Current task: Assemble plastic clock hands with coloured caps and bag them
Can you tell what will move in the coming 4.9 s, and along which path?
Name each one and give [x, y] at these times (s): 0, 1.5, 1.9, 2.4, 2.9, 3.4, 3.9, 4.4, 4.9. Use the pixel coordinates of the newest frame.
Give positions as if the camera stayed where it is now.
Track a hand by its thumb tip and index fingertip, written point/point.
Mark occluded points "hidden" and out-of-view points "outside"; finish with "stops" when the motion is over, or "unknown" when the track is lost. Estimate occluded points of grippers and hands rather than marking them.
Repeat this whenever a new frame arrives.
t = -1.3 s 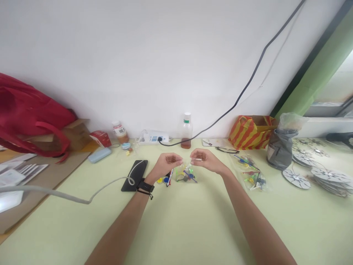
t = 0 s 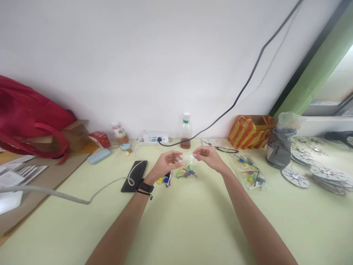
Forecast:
clear plastic bag of coloured clock parts: [186, 169] [185, 166] [187, 165] [187, 166] [188, 168] [188, 160] [186, 164] [187, 168] [185, 164]
left hand: [183, 163]/[183, 155] [179, 157]/[179, 156] [182, 159]/[181, 154] [181, 156]/[181, 157] [179, 154]/[180, 152] [179, 154]/[180, 151] [181, 156]/[183, 150] [179, 155]/[180, 151] [183, 159]/[182, 156]
right hand: [193, 156]/[194, 155] [195, 157]/[192, 156] [195, 156]/[195, 155] [193, 154]/[194, 157] [196, 153]/[195, 152] [199, 150]/[196, 150] [195, 153]/[192, 149] [195, 153]/[192, 151] [191, 159]/[187, 154]

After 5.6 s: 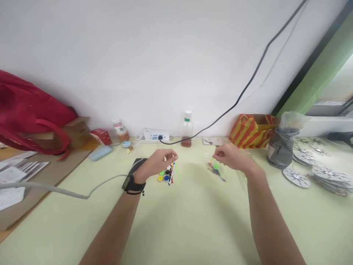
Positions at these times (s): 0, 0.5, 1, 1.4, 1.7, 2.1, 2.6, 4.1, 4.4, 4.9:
clear plastic bag of coloured clock parts: [216, 167] [232, 167] stops
green clock hand: [178, 172] [178, 172] [178, 172] [179, 174] [181, 176] [186, 179] [196, 191] [201, 192] [199, 195] [196, 200]
green round cap: [162, 174] [162, 174] [162, 174] [162, 174] [162, 174] [162, 174] [162, 174] [189, 186] [190, 186] [191, 190]
red round cap: hidden [164, 168] [164, 168] [164, 165] [165, 159] [167, 164] [164, 167] stops
left hand: [178, 157]/[178, 161] [170, 162]/[169, 164] [162, 169]/[165, 167] [163, 168]/[164, 167] [166, 162]/[164, 160] [165, 164]/[167, 162] [161, 165]/[162, 166] [193, 192]/[191, 182] [194, 193]/[192, 182] [194, 194]/[195, 186]
right hand: [216, 157]/[221, 163] [215, 152]/[219, 155] [184, 171]/[180, 171] [183, 174]/[180, 178] [184, 174]/[179, 177] [190, 177]/[188, 180] [201, 188]/[198, 190] [202, 186]/[197, 183] [200, 188]/[193, 184] [197, 192]/[194, 189]

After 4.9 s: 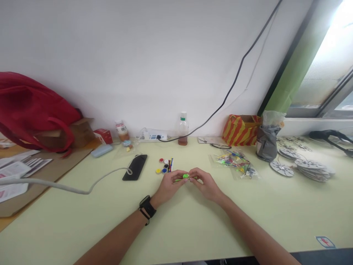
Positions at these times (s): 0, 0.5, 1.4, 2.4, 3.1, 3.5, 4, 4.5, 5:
green clock hand: [188, 177] [187, 180] [188, 184] [188, 177] [204, 164] [199, 172] [204, 167] stops
green round cap: [185, 176] [186, 178] [189, 181] [187, 177] [205, 163] [202, 173] [206, 167] stops
white clock hand: [170, 169] [170, 169] [170, 169] [170, 169] [170, 169] [172, 170] [174, 172] [177, 174] [186, 182]
white round cap: [167, 161] [167, 161] [167, 161] [167, 161] hidden hidden [173, 164] [178, 169] [187, 179]
left hand: [188, 181]/[189, 176] [188, 182]/[189, 177] [188, 183]/[189, 180] [187, 181]/[185, 176] [166, 165]/[168, 162] [172, 170]/[173, 166] [174, 169]/[176, 164] [176, 175]/[177, 169] [185, 186]/[189, 178]
right hand: [190, 179]/[188, 177] [191, 178]/[190, 177] [194, 174]/[194, 169] [190, 179]/[190, 178] [205, 168]/[205, 170] [207, 173]/[205, 176] [211, 168]/[207, 165] [207, 176]/[199, 170] [192, 184]/[187, 181]

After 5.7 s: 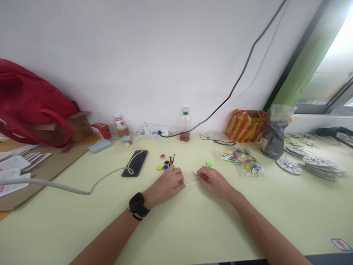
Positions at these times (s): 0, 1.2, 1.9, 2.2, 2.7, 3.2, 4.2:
white clock hand: [191, 184] [193, 170] [192, 172] [194, 173] [195, 174] [198, 176] [192, 177]
left hand: [184, 185]/[184, 186] [186, 172]/[187, 171] [187, 174]/[190, 173] [186, 174]/[194, 175] [185, 178]/[197, 177] [189, 180]/[196, 175] [190, 179]/[193, 180]
right hand: [202, 178]/[198, 178] [205, 173]/[202, 166] [197, 173]/[195, 174] [199, 174]/[196, 176] [201, 177]/[196, 179] [204, 172]/[199, 167] [198, 173]/[195, 169]

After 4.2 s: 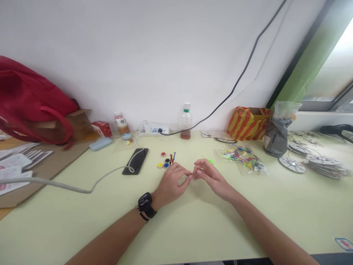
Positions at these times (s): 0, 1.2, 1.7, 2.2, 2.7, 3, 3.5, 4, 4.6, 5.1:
white clock hand: [192, 175] hidden hidden hidden hidden hidden [187, 172] [191, 172] [190, 171] [204, 162]
white round cap: hidden hidden hidden hidden hidden hidden hidden [194, 174] [193, 174] [205, 164]
red round cap: [163, 155] [163, 155] [163, 155] [163, 155] [163, 155] [163, 155] [163, 155] [164, 153] [170, 151] [188, 172]
left hand: [190, 177]/[193, 178] [186, 182]/[186, 187] [185, 176]/[188, 179] [187, 176]/[190, 179] [193, 183]/[189, 184] [186, 176]/[189, 179] [182, 170]/[185, 172] [168, 158]/[169, 157] [172, 158]/[173, 153] [181, 170]/[183, 167]
right hand: [198, 171]/[196, 167] [194, 182]/[190, 173] [202, 168]/[193, 166] [201, 172]/[195, 166] [192, 187]/[189, 173] [198, 174]/[193, 167] [209, 160]/[197, 164] [201, 177]/[202, 161] [196, 176]/[191, 173] [208, 166]/[202, 162]

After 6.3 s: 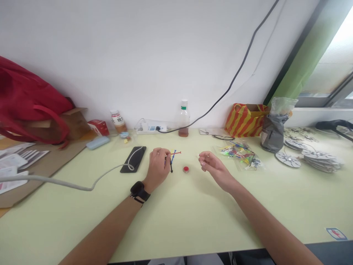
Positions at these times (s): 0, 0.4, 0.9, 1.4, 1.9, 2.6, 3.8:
red clock hand: [174, 153] [184, 159] [188, 167] [189, 168] stops
left hand: [169, 156]/[171, 156] [178, 162]/[182, 161] [183, 167]/[187, 167] [184, 169]/[188, 170] [186, 172]/[187, 171] [186, 172]/[189, 169] [187, 172]/[191, 172]
right hand: [202, 163]/[201, 158] [201, 162]/[200, 160] [192, 169]/[188, 168] stops

